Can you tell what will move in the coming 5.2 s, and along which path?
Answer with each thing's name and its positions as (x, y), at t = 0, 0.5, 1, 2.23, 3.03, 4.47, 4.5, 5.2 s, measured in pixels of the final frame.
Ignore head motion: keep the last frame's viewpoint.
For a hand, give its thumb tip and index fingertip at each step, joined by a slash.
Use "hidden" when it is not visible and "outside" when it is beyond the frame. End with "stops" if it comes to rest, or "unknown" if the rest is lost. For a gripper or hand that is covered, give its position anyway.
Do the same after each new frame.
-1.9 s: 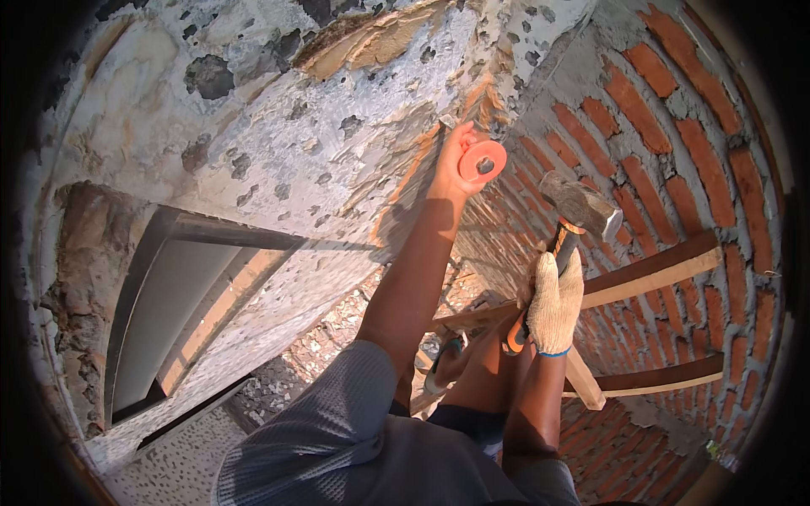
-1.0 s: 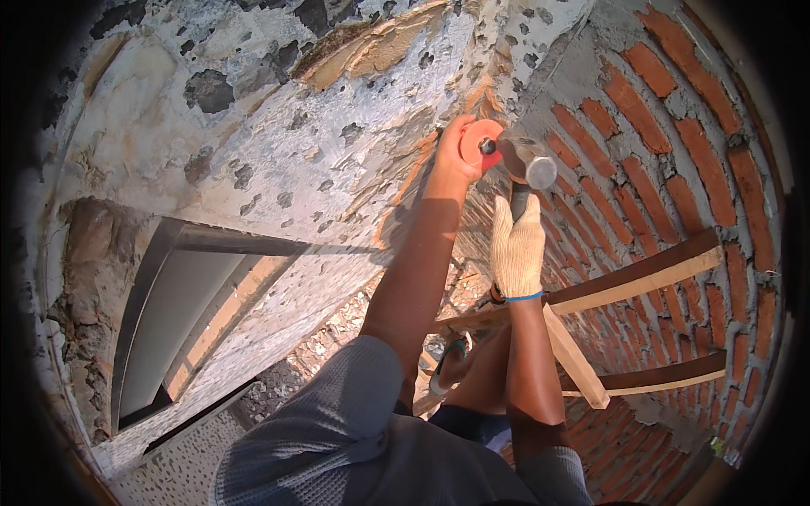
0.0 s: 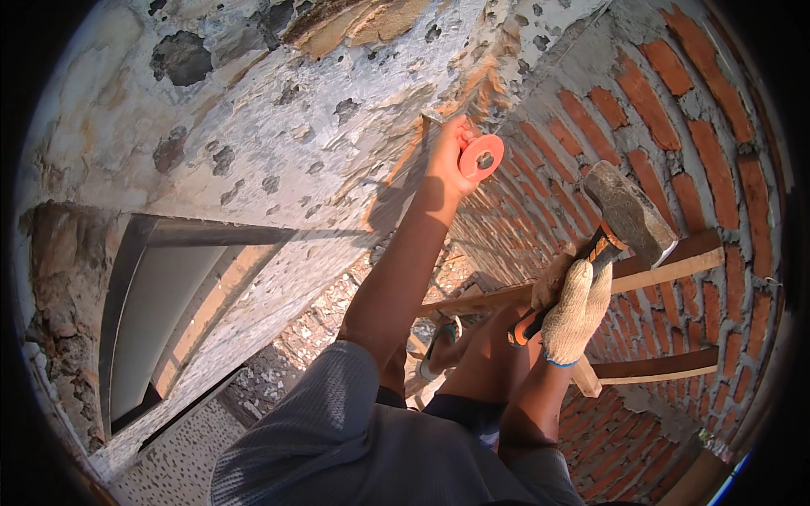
chisel with red hand guard: (480, 156) (478, 131) (474, 126) (490, 122) (495, 128) (500, 123) (507, 122) (482, 179)
sledgehammer with orange-black handle: (602, 250) (598, 204) (522, 185) (589, 230) (560, 197) (542, 158) (559, 151) (582, 195)
left hand: (462, 118)/(458, 132) (460, 103)/(468, 103) (462, 108)/(462, 112) (467, 93)/(482, 99) (476, 102)/(471, 112) (478, 90)/(483, 89) (482, 88)/(484, 90) (471, 147)/(467, 153)
right hand: (579, 270)/(570, 257) (555, 203)/(538, 198) (508, 195)/(515, 200) (573, 241)/(570, 207) (578, 206)/(565, 201) (583, 154)/(570, 161) (550, 141)/(546, 158) (557, 207)/(550, 213)

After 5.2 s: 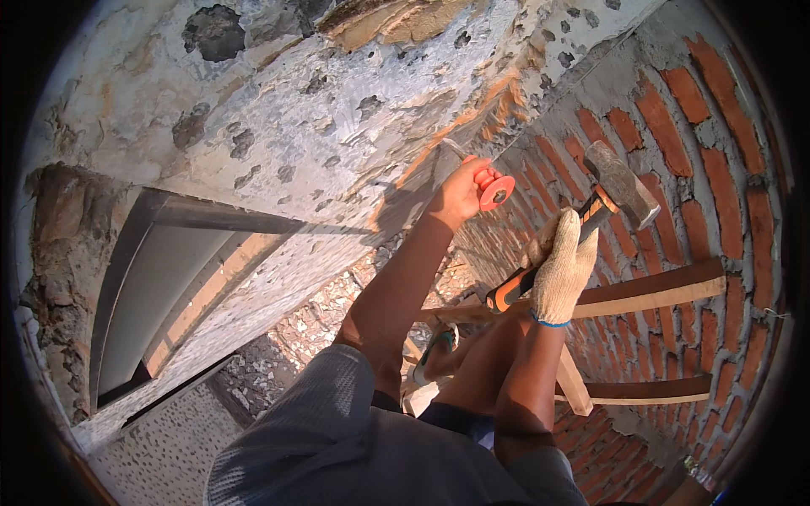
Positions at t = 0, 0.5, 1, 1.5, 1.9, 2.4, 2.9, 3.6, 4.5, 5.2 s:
chisel with red hand guard: (494, 190) (327, 365) (424, 271) (463, 168) (473, 162) (480, 159) (482, 162) (484, 173) (492, 175) (495, 158)
sledgehammer with orange-black handle: (592, 214) (514, 236) (514, 236) (533, 234) (526, 226) (531, 201) (592, 298) (549, 231) (553, 225) (534, 194)
left hand: (486, 157)/(481, 162) (338, 348)/(336, 350) (431, 246)/(431, 256) (456, 133)/(463, 141) (461, 131)/(466, 135) (473, 131)/(474, 134) (473, 131)/(473, 135) (470, 140)/(474, 146) (480, 146)/(476, 150) (478, 132)/(485, 132)
right hand: (567, 224)/(560, 229) (505, 239)/(503, 246) (501, 236)/(504, 245) (519, 237)/(515, 247) (512, 237)/(507, 235) (511, 211)/(512, 220) (556, 229)/(534, 229) (522, 229)/(523, 226) (543, 225)/(534, 240) (526, 192)/(519, 211)

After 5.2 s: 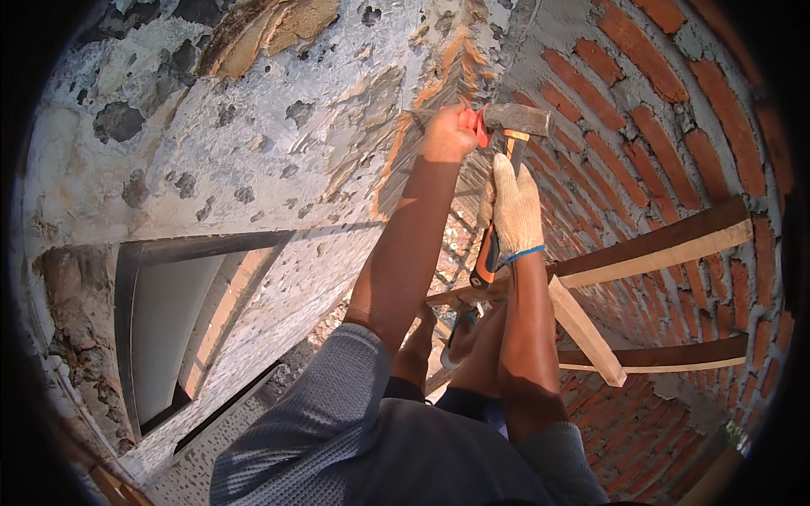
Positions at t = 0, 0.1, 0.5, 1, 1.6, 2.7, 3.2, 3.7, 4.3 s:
chisel with red hand guard: (477, 125) (477, 120) (471, 104) (473, 101) (416, 157) (384, 326) (332, 344) (297, 395) (340, 389)
sledgehammer with orange-black handle: (511, 154) (558, 165) (566, 171) (616, 195) (479, 169) (416, 298) (349, 352) (305, 374) (343, 377)
left hand: (453, 102)/(459, 101) (449, 95)/(456, 94) (443, 93)/(454, 85) (446, 89)/(452, 82) (404, 139)/(408, 134) (377, 303)/(404, 275) (338, 324)/(345, 321) (315, 385)/(312, 385) (354, 377)/(354, 380)
right hand: (499, 154)/(500, 176) (545, 162)/(529, 183) (548, 164)/(528, 174) (599, 188)/(569, 181) (465, 177)/(466, 194) (418, 321)/(429, 307) (617, 295)/(622, 291) (594, 285)/(592, 295) (601, 288)/(597, 293)

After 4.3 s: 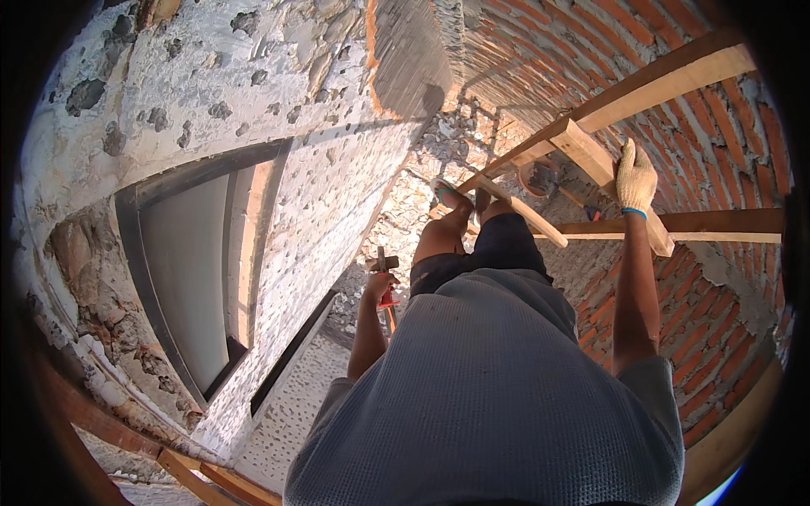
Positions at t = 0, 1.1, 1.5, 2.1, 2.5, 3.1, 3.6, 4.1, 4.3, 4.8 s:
chisel with red hand guard: (385, 295) hidden hidden hidden hidden (409, 249) (492, 244) (442, 224) (463, 190) outside
sledgehammer with orange-black handle: (385, 281) (396, 266) (394, 258) (394, 256) (396, 261) (403, 226) (496, 189) (550, 166) (547, 182) (559, 193)
left hand: (396, 279)/(397, 282) (417, 258)/(417, 262) (418, 253)/(412, 257) (418, 248)/(409, 256) (416, 256)/(414, 259) (407, 226)/(411, 234) (495, 218)/(496, 222) (444, 206)/(444, 205) (463, 170)/(465, 160) outside
right hand: (629, 142)/(627, 150) (613, 139)/(613, 150) (600, 142)/(601, 145) (599, 144)/(601, 150) (599, 144)/(600, 147) (511, 204)/(501, 192) (494, 217)/(478, 204) (536, 187)/(537, 181) (539, 201)/(541, 201) (549, 207)/(550, 205)

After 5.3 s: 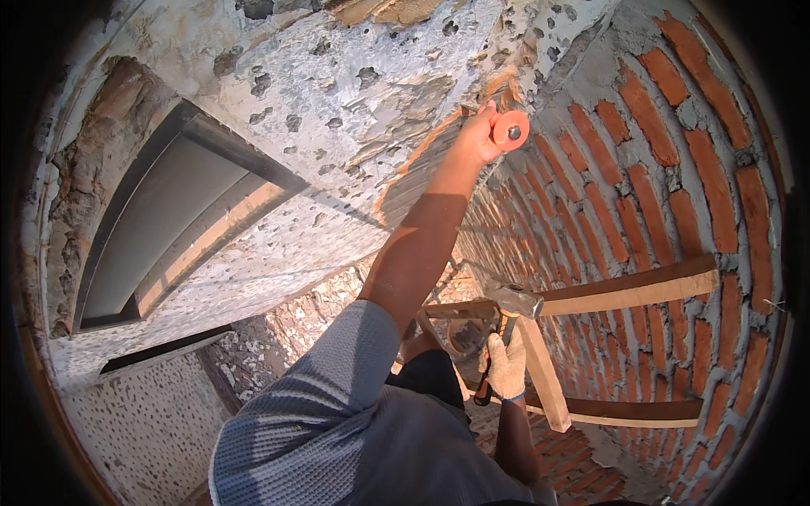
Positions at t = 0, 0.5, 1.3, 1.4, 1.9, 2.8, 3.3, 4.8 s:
chisel with red hand guard: (509, 129) (511, 112) (518, 126) (517, 119) (510, 117) (485, 218) (514, 138) (502, 121)
sledgehammer with orange-black handle: (504, 329) (660, 259) (574, 171) (652, 233) (578, 190) (562, 247) (571, 258) (623, 220)
left hand: (486, 102)/(490, 106) (493, 89)/(504, 92) (500, 102)/(505, 107) (500, 99)/(506, 104) (504, 93)/(512, 98) (484, 183)/(488, 190) (500, 117)/(501, 117) (493, 100)/(498, 100)
right hand: (494, 337)/(493, 331) (615, 234)/(609, 209) (556, 181)/(552, 188) (637, 224)/(612, 212) (572, 165)/(549, 166) (547, 250)/(541, 262) (558, 261)/(546, 267) (606, 209)/(568, 193)

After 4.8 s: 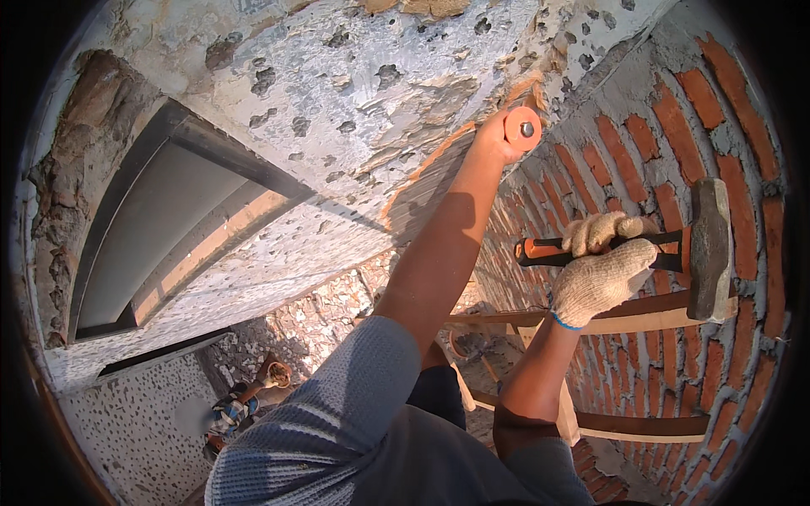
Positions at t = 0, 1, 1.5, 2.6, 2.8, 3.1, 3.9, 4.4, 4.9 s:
chisel with red hand guard: (521, 128) (487, 157) (525, 165) (501, 187) (502, 205) (486, 177) (468, 212) (426, 195) (453, 188)
sledgehammer with orange-black handle: (659, 250) (544, 214) (588, 248) (585, 254) (572, 268) (559, 301) (559, 318) (557, 315) (554, 313)
left hand: (512, 105)/(517, 105) (485, 143)/(489, 142) (521, 144)/(517, 138) (502, 163)/(499, 166) (506, 176)/(503, 177) (491, 150)/(491, 156) (483, 183)/(479, 185) (448, 175)/(441, 179) (460, 161)/(457, 162)
right hand: (644, 238)/(605, 218) (531, 210)/(525, 227) (584, 249)/(570, 252) (579, 252)/(563, 260) (566, 268)/(552, 277) (551, 301)/(544, 308) (551, 320)/(546, 325) (546, 316)/(542, 323) (545, 315)/(540, 318)

